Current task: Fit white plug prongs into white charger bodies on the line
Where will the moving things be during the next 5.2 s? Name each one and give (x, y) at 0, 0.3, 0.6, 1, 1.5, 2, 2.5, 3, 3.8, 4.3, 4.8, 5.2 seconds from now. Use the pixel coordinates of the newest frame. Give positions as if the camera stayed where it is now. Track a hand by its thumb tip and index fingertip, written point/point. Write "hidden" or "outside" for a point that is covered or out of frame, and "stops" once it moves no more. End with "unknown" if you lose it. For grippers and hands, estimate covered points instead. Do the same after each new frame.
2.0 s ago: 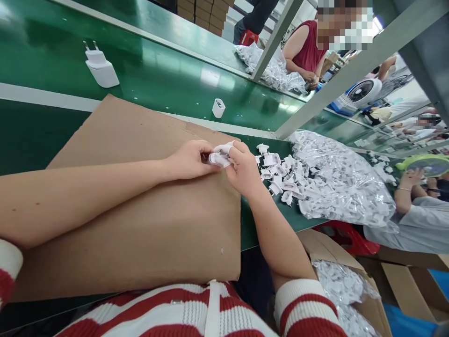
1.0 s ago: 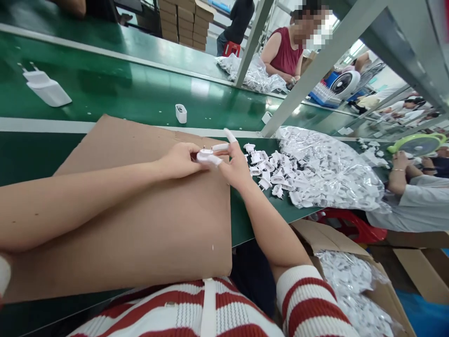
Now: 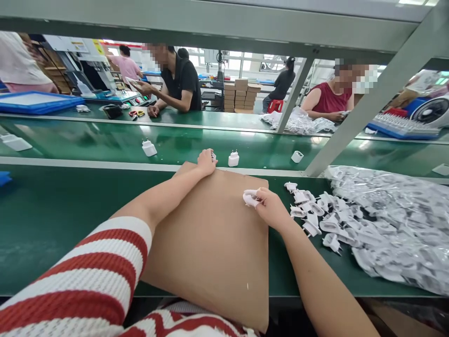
white charger body: (213, 156) (226, 163) (244, 191) (240, 188) (236, 191) (232, 192) (233, 193) (240, 194) (199, 170) (176, 157) stops
white plug prong cap: (249, 198) (259, 190) (255, 188) (254, 185) (244, 186) (241, 192) (240, 193) (245, 192) (201, 168) (173, 153) stops
white charger body: (297, 156) (297, 156) (297, 156) (297, 156) (297, 156) (297, 156) (297, 156) (297, 156) (297, 156) (267, 141) (255, 189) (244, 191)
left hand: (217, 161)/(214, 151) (235, 171)/(227, 161) (251, 202)/(247, 192) (249, 202)/(247, 197) (249, 203)/(246, 199) stops
right hand: (252, 201)/(249, 202) (253, 191)/(253, 187) (254, 192)/(254, 184) (256, 188)/(258, 180) (256, 190)/(254, 187) (252, 195)/(246, 193) (257, 197)/(250, 196) (254, 196)/(248, 191) (292, 182)/(287, 177) (289, 180)/(288, 175) (276, 181)/(273, 178) (267, 181)/(272, 174)

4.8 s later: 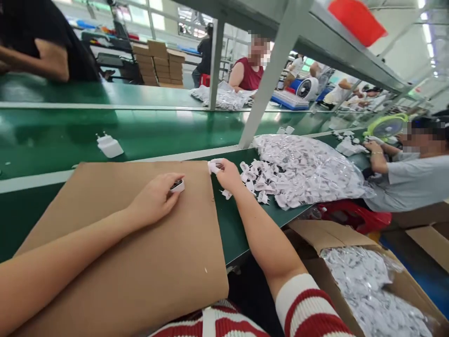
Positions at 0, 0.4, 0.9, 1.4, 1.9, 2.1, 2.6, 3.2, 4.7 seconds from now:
white charger body: (177, 186) (173, 190) (165, 193) (164, 194) (163, 195) (165, 195) (166, 194) (166, 194) (153, 193)
white plug prong cap: (213, 168) (202, 171) (179, 190) (178, 190) (178, 190) (177, 191) (175, 190) (178, 189) (173, 187)
left hand: (181, 191)/(184, 177) (185, 196)/(185, 188) (185, 197)/(182, 196) (185, 198)/(180, 197) (184, 198)/(181, 197) (184, 200)/(181, 198) (184, 198)/(180, 199) (185, 198)/(181, 198) (174, 195)/(174, 196)
right hand: (211, 166)/(208, 163) (200, 169)/(204, 160) (182, 190)/(172, 185) (183, 189)/(171, 188) (190, 188)/(176, 192) (189, 188)/(175, 192) (182, 189)/(173, 194) (188, 188)/(173, 193) (179, 186)/(176, 184)

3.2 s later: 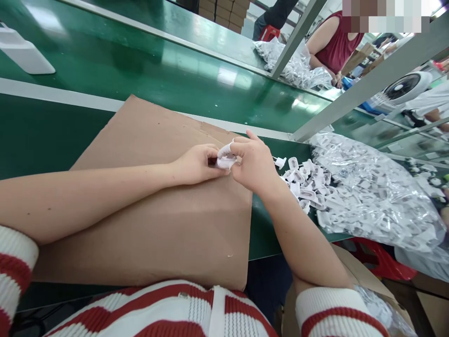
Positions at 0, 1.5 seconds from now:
left hand: (230, 172)/(223, 170) (222, 166)/(220, 166)
right hand: (237, 163)/(221, 162) (232, 158)/(230, 154)

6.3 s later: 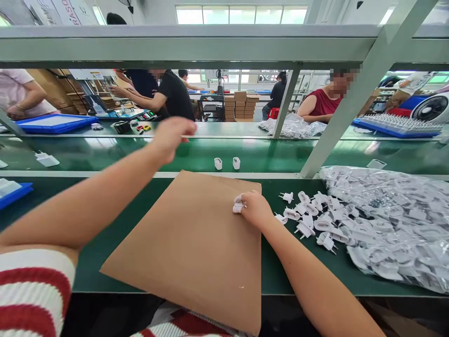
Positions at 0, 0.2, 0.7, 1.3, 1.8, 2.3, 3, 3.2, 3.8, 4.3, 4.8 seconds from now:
white charger body: (218, 164) (218, 164) (210, 159) (225, 191) (221, 192) (216, 193) (211, 193) (211, 194) (209, 195) (195, 160) (192, 161)
white plug prong cap: (238, 206) (232, 202) (228, 196) (234, 181) (229, 187) (219, 190) (217, 193) (217, 193) (212, 192) (192, 156) (191, 156)
white charger body: (236, 163) (236, 163) (236, 163) (236, 163) (236, 163) (236, 163) (236, 163) (236, 163) (236, 163) (236, 163) (157, 159)
white plug prong cap: hidden hidden hidden hidden hidden hidden hidden hidden hidden (272, 205) (254, 195)
left hand: (201, 135)/(201, 138) (218, 164)/(209, 153) (215, 163)/(213, 157) (233, 202)/(227, 188) (231, 203)/(232, 198) (231, 203)/(231, 200) (231, 203)/(228, 203) (231, 204)/(228, 204) (233, 205)/(228, 205) (212, 164)/(209, 160) (165, 157)/(157, 159)
right hand: (242, 208)/(235, 205) (237, 209)/(235, 205) (235, 206)/(233, 203) (242, 186)/(242, 184) (235, 192)/(237, 188) (231, 197)/(228, 193) (236, 200)/(228, 199) (236, 199)/(229, 201) (239, 198)/(231, 197) (280, 218)/(271, 212) (255, 190)/(250, 183)

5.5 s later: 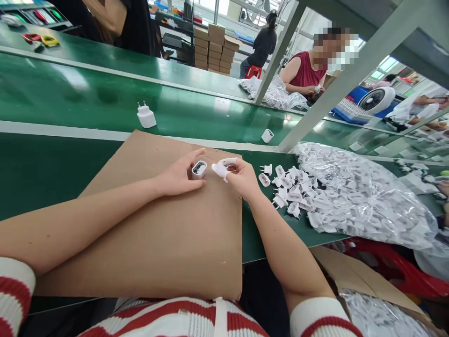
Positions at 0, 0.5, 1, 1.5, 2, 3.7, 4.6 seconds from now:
white charger body: (199, 168) (187, 169) (181, 171) (169, 174) (168, 177) outside outside
white plug prong cap: (218, 168) (213, 165) (198, 173) (194, 174) (190, 175) outside outside
white charger body: (267, 136) (267, 136) (267, 136) (267, 136) (267, 136) (236, 145) (201, 171)
left hand: (204, 182)/(205, 152) (203, 187)/(204, 170) (208, 184)/(198, 182) (208, 185)/(195, 184) (207, 185)/(196, 184) (223, 151)/(218, 145) (219, 181)/(213, 178)
right hand: (216, 171)/(218, 166) (218, 166)/(219, 161) (212, 178)/(200, 174) (213, 177)/(201, 173) (215, 178)/(208, 181) unknown

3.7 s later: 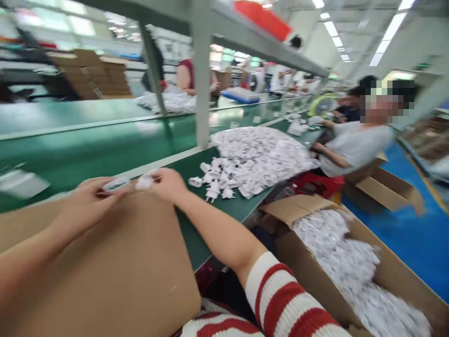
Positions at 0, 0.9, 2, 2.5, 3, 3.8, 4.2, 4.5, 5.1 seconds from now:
white charger body: (116, 184) (35, 252) outside (21, 270) (30, 195) outside stops
white plug prong cap: hidden hidden hidden outside (2, 191) outside stops
left hand: (128, 190)/(124, 185) (130, 225)/(127, 225) (132, 227)/(128, 227) (132, 227)/(129, 226) (70, 189)/(67, 187) (115, 222)/(112, 205) (117, 222)/(126, 218) stops

